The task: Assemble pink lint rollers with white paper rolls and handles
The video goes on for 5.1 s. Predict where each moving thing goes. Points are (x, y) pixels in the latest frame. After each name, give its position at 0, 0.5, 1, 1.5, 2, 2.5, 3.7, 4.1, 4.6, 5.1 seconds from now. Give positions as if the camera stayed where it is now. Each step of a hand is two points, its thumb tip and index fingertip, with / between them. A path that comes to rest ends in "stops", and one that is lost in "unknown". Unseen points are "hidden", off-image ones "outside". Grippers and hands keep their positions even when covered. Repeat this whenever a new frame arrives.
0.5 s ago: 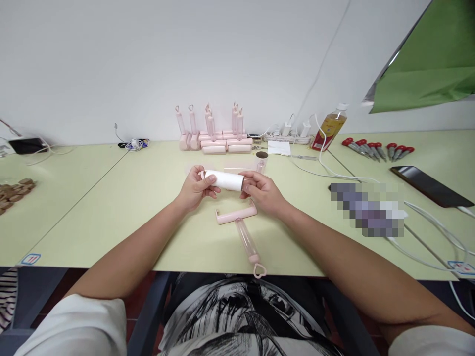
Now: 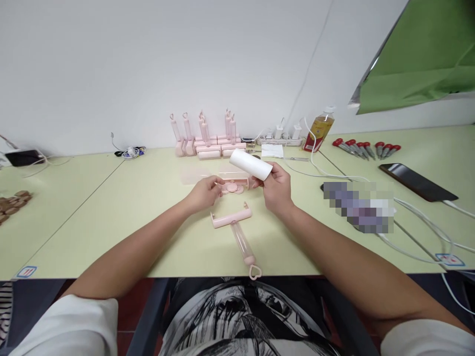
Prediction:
white paper roll: (251, 164) (250, 165) (246, 170) (231, 184) (157, 167) (170, 171) stops
pink roller frame: (232, 217) (232, 217) (232, 217) (232, 217) (232, 217) (229, 215) (233, 207) (233, 216) (198, 184) (199, 186)
clear pink handle tube: (242, 241) (242, 241) (242, 241) (242, 241) (242, 241) (240, 240) (216, 202) (207, 200) (175, 179) (180, 186)
round pink end cap: (222, 188) (217, 192) (212, 195) (206, 195) (198, 196) stops
left hand: (222, 188)/(225, 187) (234, 189)/(229, 195) (211, 198)/(205, 200) (219, 190)/(217, 177) (162, 164)/(146, 155) (165, 163)/(152, 155) (227, 210)/(230, 206) (220, 208)/(221, 191) (184, 183)/(183, 181) (186, 194)/(186, 188)
right hand: (260, 168)/(259, 167) (258, 168)/(257, 167) (255, 171)/(253, 170) (242, 181)/(240, 183) (233, 198)/(227, 195) (231, 215)/(237, 220) (228, 205)/(221, 201) (222, 216)/(228, 215) (229, 199)/(228, 202) (228, 204)/(226, 205)

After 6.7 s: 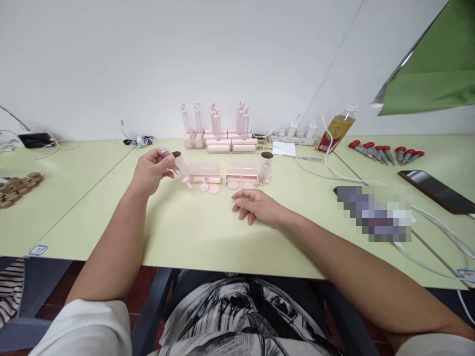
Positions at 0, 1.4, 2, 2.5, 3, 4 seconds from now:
clear pink handle tube: (177, 167) (211, 176) (213, 170) (224, 186) (223, 190) (222, 194)
pink heart-shaped handle cap: (189, 183) (231, 189) (246, 191) (249, 185) (244, 191) (243, 197)
left hand: (178, 158)/(173, 160) (220, 173)/(213, 171) (217, 176)/(210, 173) (224, 194)/(223, 186) (224, 197)/(226, 188) (227, 196)/(220, 189)
right hand: (234, 201)/(232, 200) (231, 192)/(232, 198) (241, 192)/(246, 204) (244, 186)/(248, 191) (241, 190)/(248, 197) (237, 200)/(247, 203)

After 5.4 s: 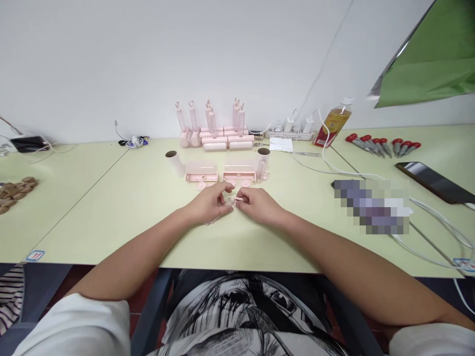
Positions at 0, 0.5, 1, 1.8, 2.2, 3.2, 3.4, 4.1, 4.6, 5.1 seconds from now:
left hand: (231, 208)/(233, 192) (227, 210)/(225, 208) (228, 210)/(229, 208) (229, 211)/(229, 208) (229, 211)/(230, 208) (228, 212)/(227, 208) (229, 213)/(225, 208) (230, 210)/(227, 208) (230, 212)/(229, 210) (230, 213)/(229, 211)

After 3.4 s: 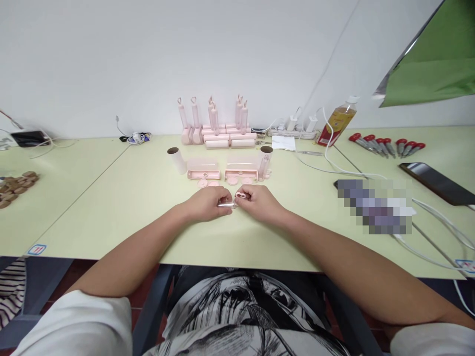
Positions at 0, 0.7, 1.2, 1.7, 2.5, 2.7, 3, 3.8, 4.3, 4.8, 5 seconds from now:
clear pink handle tube: (226, 205) (225, 204) (224, 206) (226, 207) (226, 205) (225, 202) (223, 191) (225, 209) (222, 194) (225, 191) (225, 188)
left hand: (230, 211)/(227, 206) (232, 208)/(228, 205) (231, 209)/(230, 207) (232, 210)/(231, 208) (233, 209)/(230, 208) (232, 206)/(230, 204) (229, 195)/(229, 193) (222, 217)/(224, 208) (223, 198)/(225, 194) (224, 191)/(226, 190) (223, 187)/(227, 188)
right hand: (237, 199)/(240, 203) (239, 200)/(243, 202) (240, 201)/(242, 202) (240, 202)/(242, 203) (236, 200)/(240, 203) (238, 195)/(243, 199) (242, 197)/(242, 199) (239, 197)/(241, 199) (240, 197)/(242, 201) (236, 195)/(239, 194) (237, 189)/(238, 185)

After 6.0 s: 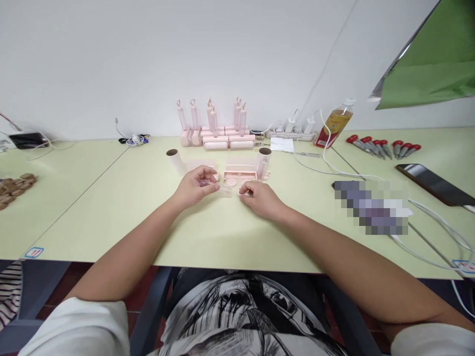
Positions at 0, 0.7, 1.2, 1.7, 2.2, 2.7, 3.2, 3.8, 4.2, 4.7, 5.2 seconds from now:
white paper roll: (176, 161) (176, 161) (176, 161) (176, 162) (223, 172) (250, 185) (247, 188) (230, 213) (231, 213) (232, 212) (232, 206)
clear pink handle tube: (220, 187) (178, 199) (185, 192) (193, 189) hidden hidden hidden hidden hidden hidden hidden
round pink end cap: (202, 185) (202, 185) (202, 185) (202, 185) (202, 184) (202, 184) (203, 174) (220, 184) (227, 188) (229, 191) (231, 185)
left hand: (221, 187)/(215, 175) (187, 184)/(181, 184) (187, 182)/(180, 182) (175, 165)/(175, 156) (205, 162)/(200, 172) (203, 185)/(201, 184) (207, 177)/(203, 182) (221, 179)/(224, 179) (225, 189)/(215, 190) (226, 194)/(216, 194) (227, 199)/(231, 178)
right hand: (243, 197)/(241, 198) (244, 197)/(243, 191) (245, 197)/(241, 189) (242, 193)/(239, 185) (234, 199)/(238, 170) (240, 197)/(243, 183) (236, 200)/(239, 190) (229, 222)/(231, 213) (229, 221)/(230, 212) (228, 219)/(230, 212) (231, 211)/(225, 197)

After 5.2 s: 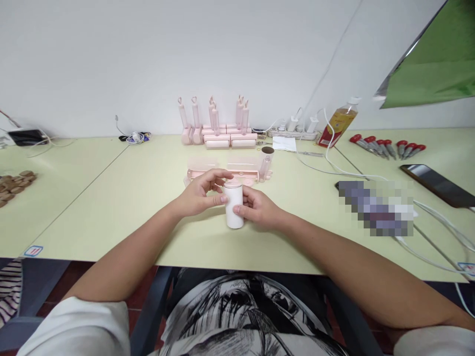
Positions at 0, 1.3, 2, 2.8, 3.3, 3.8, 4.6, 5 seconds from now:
white paper roll: (235, 206) (237, 205) (231, 202) (248, 191) (246, 186) stops
round pink end cap: (233, 184) (235, 185) (231, 192) (258, 177) (262, 176) (264, 178) stops
left hand: (229, 199)/(233, 177) (214, 182)/(223, 172) (212, 187)/(212, 182) (224, 186)/(219, 190) (224, 180)/(227, 177) (225, 177)/(218, 181) stops
right hand: (233, 211)/(226, 196) (232, 210)/(232, 198) (235, 211)/(228, 185) (247, 190)/(253, 172) (249, 185)/(257, 167) (249, 185)/(259, 171) stops

